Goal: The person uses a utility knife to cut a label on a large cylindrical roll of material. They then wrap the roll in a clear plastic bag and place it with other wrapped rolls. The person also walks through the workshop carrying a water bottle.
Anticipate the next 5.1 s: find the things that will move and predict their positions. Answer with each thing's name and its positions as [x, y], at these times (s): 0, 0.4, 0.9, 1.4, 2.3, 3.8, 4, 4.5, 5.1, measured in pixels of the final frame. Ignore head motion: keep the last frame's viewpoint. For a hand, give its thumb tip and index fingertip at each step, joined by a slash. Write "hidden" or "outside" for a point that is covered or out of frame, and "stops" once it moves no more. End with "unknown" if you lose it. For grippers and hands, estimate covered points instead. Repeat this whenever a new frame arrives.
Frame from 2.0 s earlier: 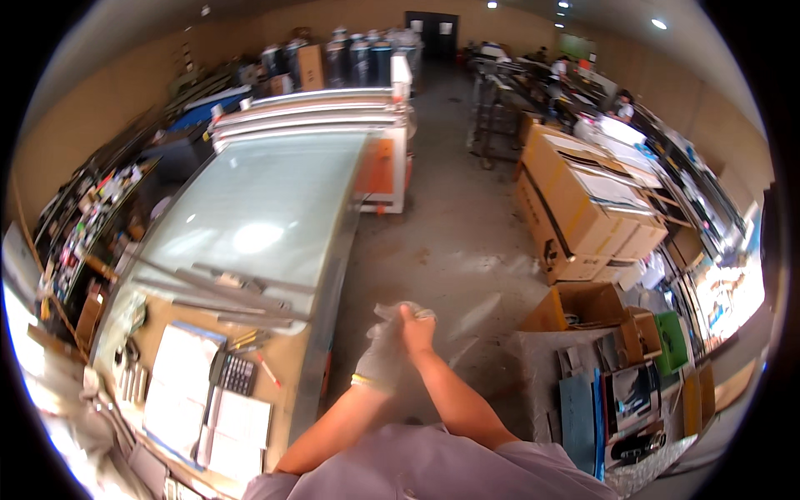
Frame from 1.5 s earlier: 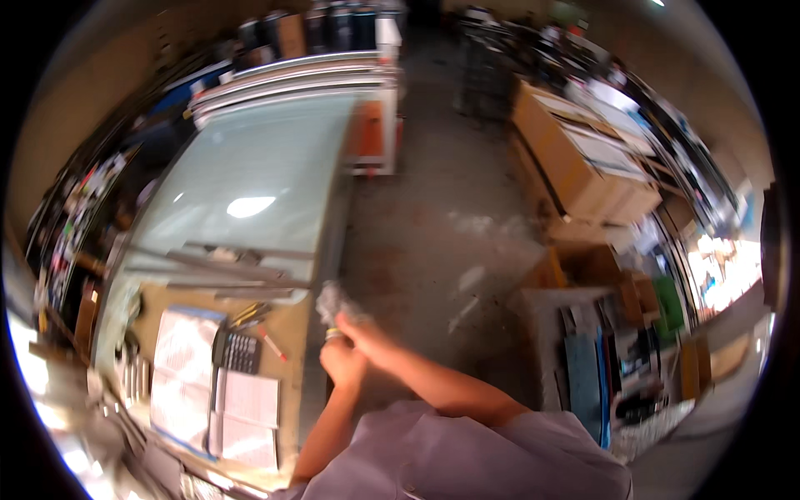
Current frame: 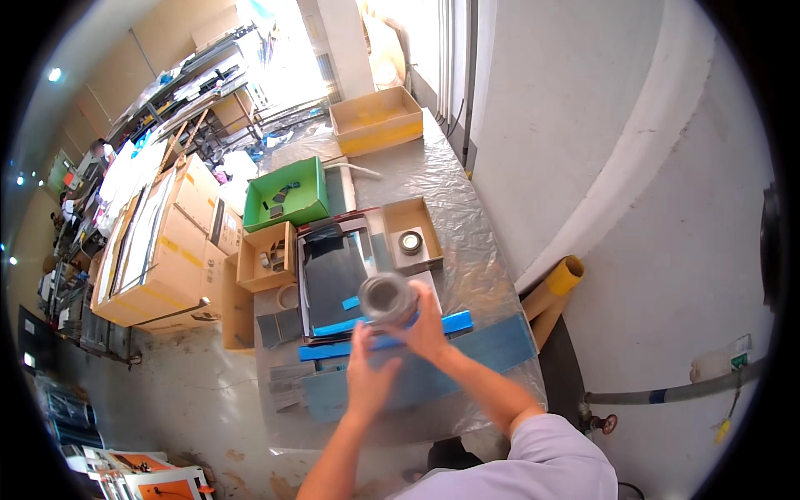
black steel water bottle: [389, 306] [300, 438] outside outside [82, 425] [53, 384] [53, 384] [46, 365] [46, 361]
round steel bottle lid: [410, 242] [410, 242] [425, 220] [144, 467] [85, 426] [54, 386] [54, 386] [47, 366] [46, 362]
left hand: [399, 359]/[369, 331] [322, 444]/[283, 437] outside outside/[190, 499] [94, 425]/[93, 433] [57, 384]/[56, 387] [57, 384]/[57, 388] [51, 366]/[49, 368] [49, 360]/[48, 363]
right hand: [390, 323]/[411, 286] [363, 335]/[350, 307] [421, 223]/[431, 205] [163, 462]/[150, 446] [116, 385]/[116, 382] [95, 356]/[96, 355] [89, 362]/[90, 360] [79, 348]/[79, 346] [60, 348]/[61, 348]

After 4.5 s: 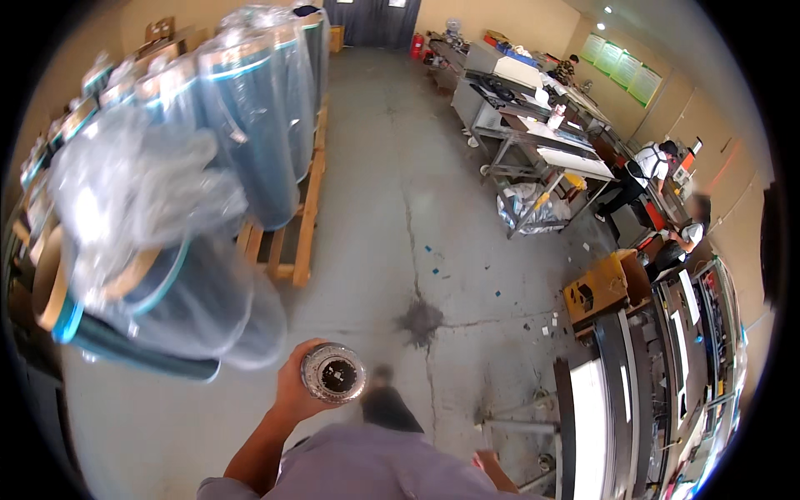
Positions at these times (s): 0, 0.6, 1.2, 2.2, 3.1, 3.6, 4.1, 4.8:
black steel water bottle: [334, 375] [348, 131] [391, 63] [399, 36] [405, 21] [395, 20] [386, 18] [377, 15]
round steel bottle lid: [335, 374] [345, 129] [386, 61] [398, 36] [404, 20] [394, 19] [385, 17] [377, 15]
blue door curtain panel with window: [392, 21] [392, 21] [392, 21] [392, 21] [392, 21] [392, 21] [392, 21] [398, 3]
left hand: [350, 396]/[320, 346] [364, 142]/[345, 128] [399, 69]/[392, 62] [404, 40]/[400, 36] [409, 23]/[407, 21] [396, 19]/[395, 21] [389, 18]/[384, 18] [379, 15]/[374, 14]
right hand: [467, 449]/[472, 453] [416, 175]/[420, 182] [474, 203]/[475, 204] [441, 99]/[444, 102] [432, 66]/[434, 67] [408, 41]/[409, 42] [389, 21]/[389, 20] [389, 2]/[393, 6]

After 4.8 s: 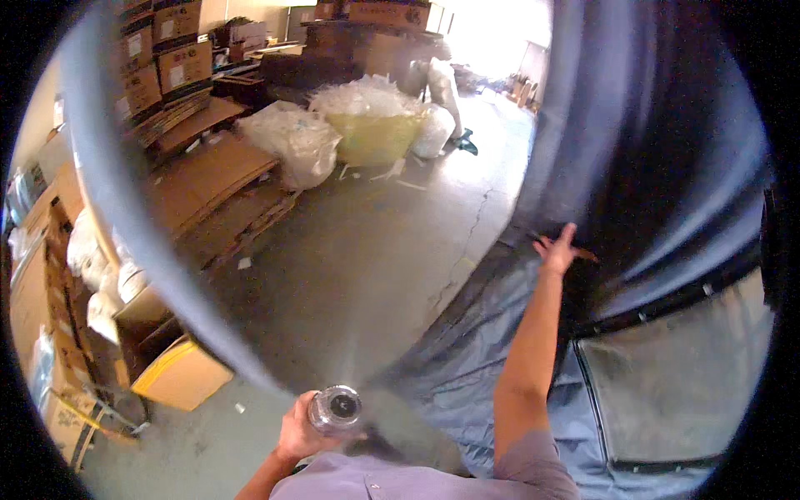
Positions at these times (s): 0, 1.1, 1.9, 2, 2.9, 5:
black steel water bottle: [336, 414] [484, 154] [505, 122] [508, 122] [511, 101] [454, 68]
round steel bottle lid: [340, 406] [486, 154] [506, 122] [508, 122] [511, 101] [454, 68]
left hand: [347, 438]/[315, 394] [484, 163]/[482, 147] [509, 126]/[504, 119] [510, 127]/[508, 119] [513, 103]/[511, 100] [457, 70]/[453, 67]
right hand: [572, 222]/[582, 249] [593, 210]/[594, 216] [533, 217]/[533, 219] [534, 215]/[534, 217] [530, 161]/[531, 164] [479, 100]/[480, 101]

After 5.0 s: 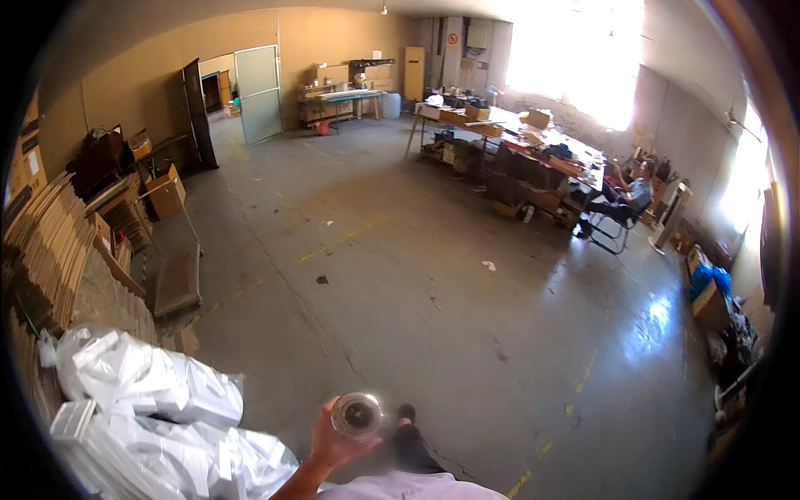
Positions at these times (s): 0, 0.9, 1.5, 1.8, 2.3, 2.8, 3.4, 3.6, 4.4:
black steel water bottle: [358, 419] [348, 179] [348, 144] [359, 129] [365, 113] [375, 103] [387, 95] [391, 95] [413, 88]
round steel bottle lid: [358, 415] [349, 178] [346, 143] [359, 128] [362, 112] [373, 101] [386, 95] [390, 94] [413, 88]
left hand: [381, 440]/[349, 401] [358, 187]/[346, 176] [354, 147]/[347, 145] [363, 132]/[357, 127] [368, 115]/[363, 113] [378, 105]/[375, 103] [389, 97]/[388, 95] [393, 96]/[392, 95] [414, 89]/[413, 88]
right hand: [527, 498]/[530, 496] [440, 284]/[446, 288] [386, 171]/[388, 174] [401, 168]/[404, 172] [410, 158]/[411, 161] [400, 128]/[402, 130] [409, 123]/[411, 125] [410, 107]/[411, 108] [432, 116]/[432, 117]

